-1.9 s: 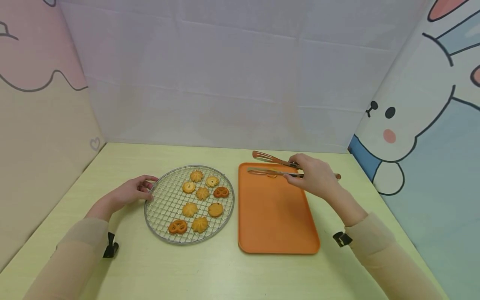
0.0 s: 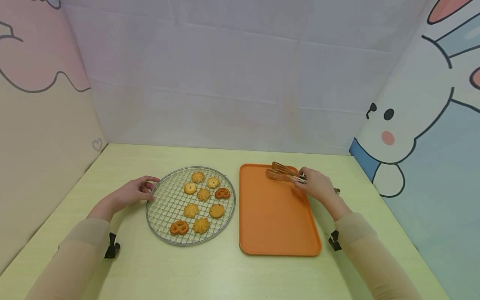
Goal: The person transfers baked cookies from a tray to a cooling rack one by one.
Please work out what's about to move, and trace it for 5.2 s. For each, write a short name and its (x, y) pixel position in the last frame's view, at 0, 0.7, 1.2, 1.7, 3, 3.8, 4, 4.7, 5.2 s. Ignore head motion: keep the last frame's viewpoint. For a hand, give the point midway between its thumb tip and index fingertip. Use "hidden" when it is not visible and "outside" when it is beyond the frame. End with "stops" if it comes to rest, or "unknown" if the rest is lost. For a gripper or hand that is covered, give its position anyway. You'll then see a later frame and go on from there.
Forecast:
metal tongs: (301, 178) (301, 179) (303, 177) (304, 178) (289, 171) (261, 174) (251, 176) (220, 198) (210, 200)
round swirl cookie: (272, 174) (273, 174) (274, 171) (276, 170) (254, 162) (222, 167) (211, 170) (181, 200) (174, 204)
right hand: (295, 180) (295, 181) (296, 178) (297, 179) (282, 172) (254, 175) (244, 178) (214, 200) (204, 202)

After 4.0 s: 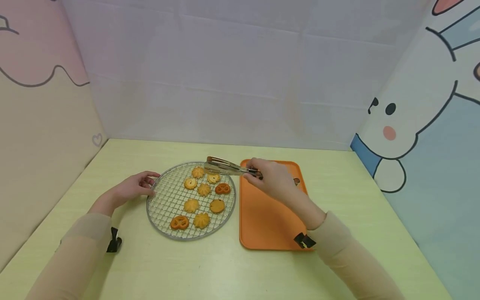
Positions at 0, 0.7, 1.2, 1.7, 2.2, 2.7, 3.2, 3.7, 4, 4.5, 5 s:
metal tongs: (251, 172) (220, 194) (210, 196) (205, 192) (203, 195) (207, 195) (223, 185) (251, 177) (270, 175) (307, 175) (332, 177)
round swirl cookie: (211, 166) (182, 195) (175, 200) (174, 196) (174, 206) stops
right hand: (244, 174) (214, 195) (204, 198) (201, 194) (197, 197) (202, 197) (217, 187) (244, 178) (263, 176) (301, 175) (325, 176)

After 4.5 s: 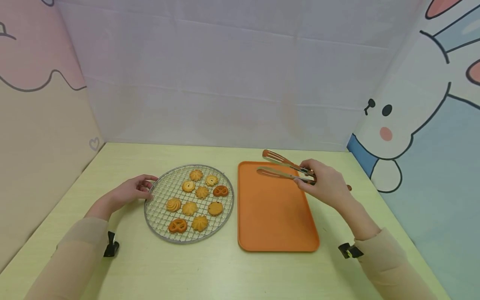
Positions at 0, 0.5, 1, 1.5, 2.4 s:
metal tongs: (303, 174) (328, 176) (340, 180) (338, 181) (337, 186)
right hand: (297, 175) (321, 175) (333, 179) (333, 181) (332, 176)

